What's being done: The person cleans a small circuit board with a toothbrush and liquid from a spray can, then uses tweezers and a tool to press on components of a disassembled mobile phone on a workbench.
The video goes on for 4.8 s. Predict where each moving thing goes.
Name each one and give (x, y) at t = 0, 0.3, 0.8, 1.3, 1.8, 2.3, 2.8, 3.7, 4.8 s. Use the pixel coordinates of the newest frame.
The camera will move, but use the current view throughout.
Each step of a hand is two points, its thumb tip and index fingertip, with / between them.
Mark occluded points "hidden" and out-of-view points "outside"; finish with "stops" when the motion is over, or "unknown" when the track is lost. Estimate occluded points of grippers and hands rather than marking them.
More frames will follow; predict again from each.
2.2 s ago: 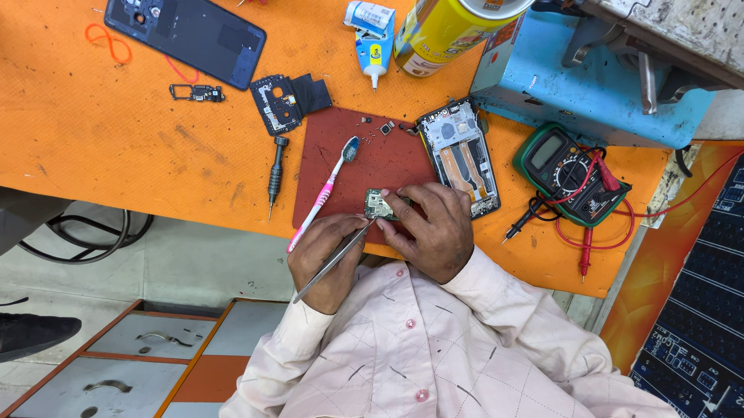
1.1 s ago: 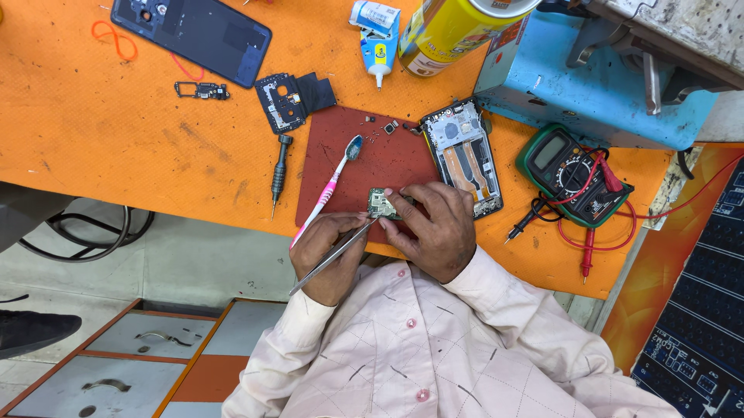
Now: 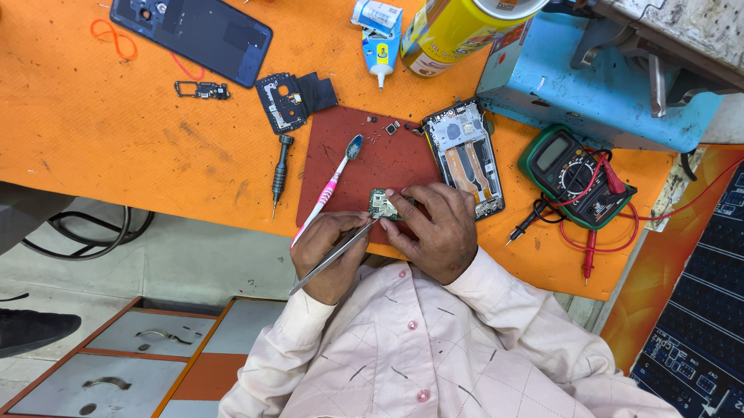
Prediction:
metal tweezers: (331, 257) (332, 255) (334, 259) (315, 254) (309, 245) (327, 238) (329, 238) (330, 236) (317, 230)
left hand: (364, 229)/(359, 222) (365, 228)/(360, 220) (365, 229)/(360, 220) (358, 225)/(343, 229) (351, 225)/(322, 205) (363, 219)/(346, 206) stops
right hand: (385, 223)/(391, 193) (386, 222)/(391, 193) (386, 222)/(391, 193) (422, 235)/(392, 193) (396, 238)/(389, 185) (381, 239)/(386, 206) stops

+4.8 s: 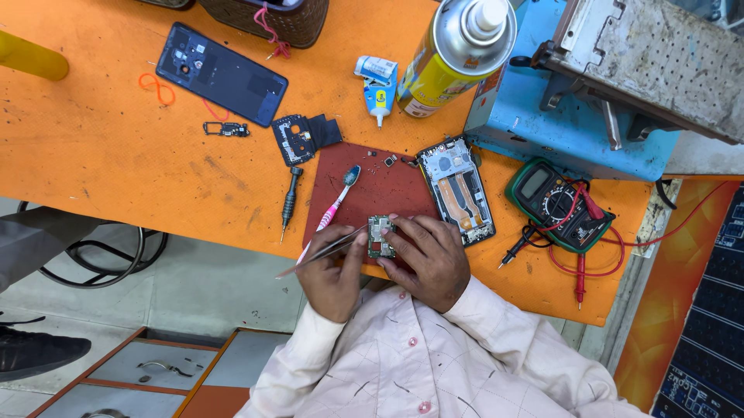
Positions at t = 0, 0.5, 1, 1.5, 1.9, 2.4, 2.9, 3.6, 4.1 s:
metal tweezers: (322, 252) (318, 189) (308, 194) stops
pink and white toothbrush: (328, 216) (328, 216) (329, 212) (357, 191) (457, 121) (464, 98) (452, 100) (356, 269) (360, 263)
small green circuit board: (381, 236) (383, 233) (380, 229) (402, 261) (402, 261) (402, 261) (402, 261) (399, 245) (391, 236)
left hand: (363, 238)/(351, 230) (308, 221)/(295, 202) (328, 225)/(319, 207) (359, 210)/(345, 175) (444, 120)/(444, 66) (443, 112)/(445, 52) (436, 119)/(434, 60) (351, 277)/(355, 251) (352, 276)/(366, 247)
right hand: (382, 262)/(386, 231) (372, 257)/(383, 228) (385, 259)/(384, 229) (483, 145)/(541, 98) (500, 111)/(557, 40) (502, 103)/(564, 28) (491, 112)/(544, 41) (414, 255)/(422, 242) (390, 261)/(399, 242)

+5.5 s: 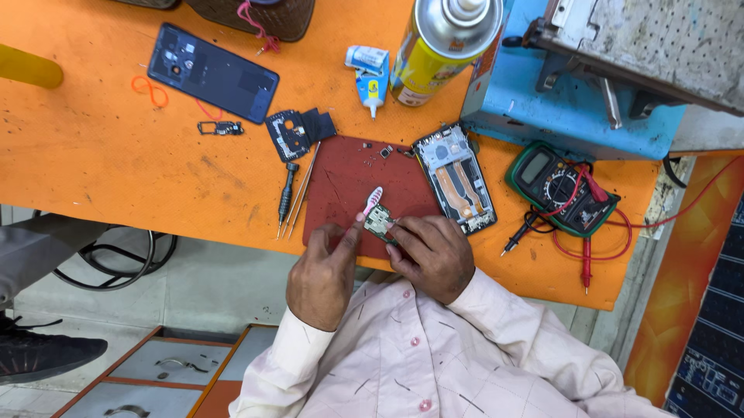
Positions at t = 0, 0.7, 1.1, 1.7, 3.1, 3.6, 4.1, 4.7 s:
pink and white toothbrush: (355, 228) (359, 239) (357, 243) (359, 251) (364, 246) (361, 247) (362, 254) (359, 254)
left hand: (350, 252)/(357, 219) (356, 262)/(367, 231) (352, 265)/(367, 231) (355, 273)/(370, 239) (359, 266)/(371, 238) (357, 268)/(371, 236) (359, 276)/(373, 244) (354, 275)/(369, 244)

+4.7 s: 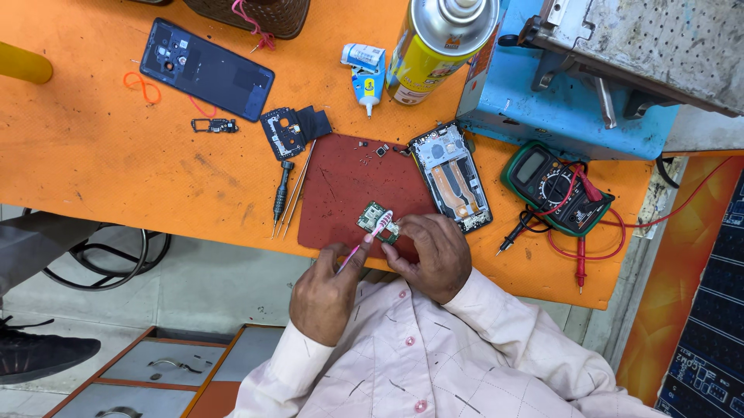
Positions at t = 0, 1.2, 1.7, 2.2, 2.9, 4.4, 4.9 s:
pink and white toothbrush: (357, 248) (342, 243) (336, 251) (330, 250) (352, 232) (344, 244) (350, 244)
left hand: (352, 270)/(367, 238) (341, 262)/(346, 237) (333, 264)/(326, 227) (328, 262)/(327, 225) (361, 245)/(361, 213) (353, 256)/(352, 230) (358, 252)/(359, 226)
right hand: (387, 246)/(401, 227) (388, 243)/(400, 227) (394, 257)/(402, 229) (400, 255)/(370, 212) (375, 250)/(383, 214) stops

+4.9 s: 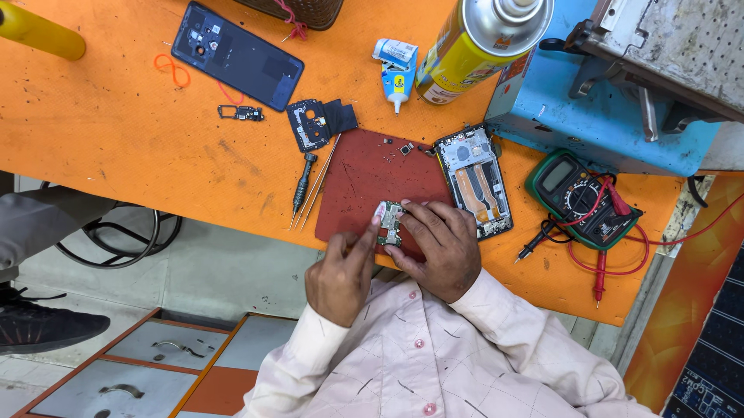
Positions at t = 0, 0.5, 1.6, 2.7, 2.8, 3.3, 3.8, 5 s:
left hand: (372, 247)/(376, 221) (367, 256)/(370, 230) (364, 262)/(369, 235) (372, 248)/(374, 221) (373, 259)/(374, 232) (370, 243)/(372, 217) (367, 251)/(369, 227) (372, 236)/(372, 211)

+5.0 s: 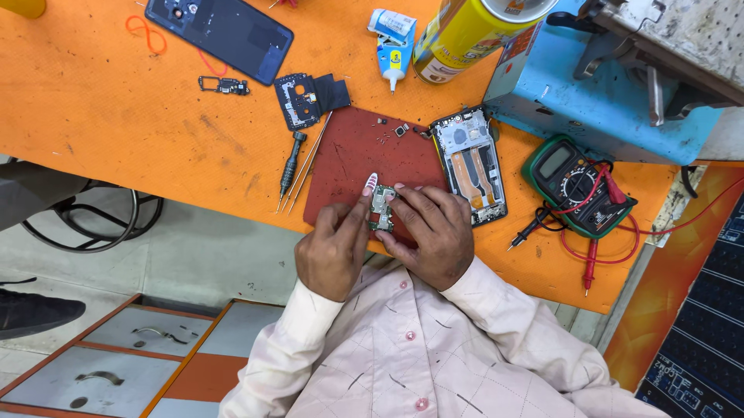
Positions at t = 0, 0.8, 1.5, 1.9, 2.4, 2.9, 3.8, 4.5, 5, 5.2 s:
pink and white toothbrush: (356, 211) (357, 229) (360, 226) (357, 216) (357, 228) (359, 217) (357, 215) (354, 238) (357, 237) (355, 251)
left hand: (365, 222)/(365, 196) (366, 235)/(367, 209) (365, 232)/(370, 206) (364, 228)/(366, 200) (367, 232)/(369, 209) (363, 232)/(365, 204) (362, 229)/(364, 202) (360, 245)/(362, 222) (364, 245)/(365, 221) (363, 255)/(365, 230)

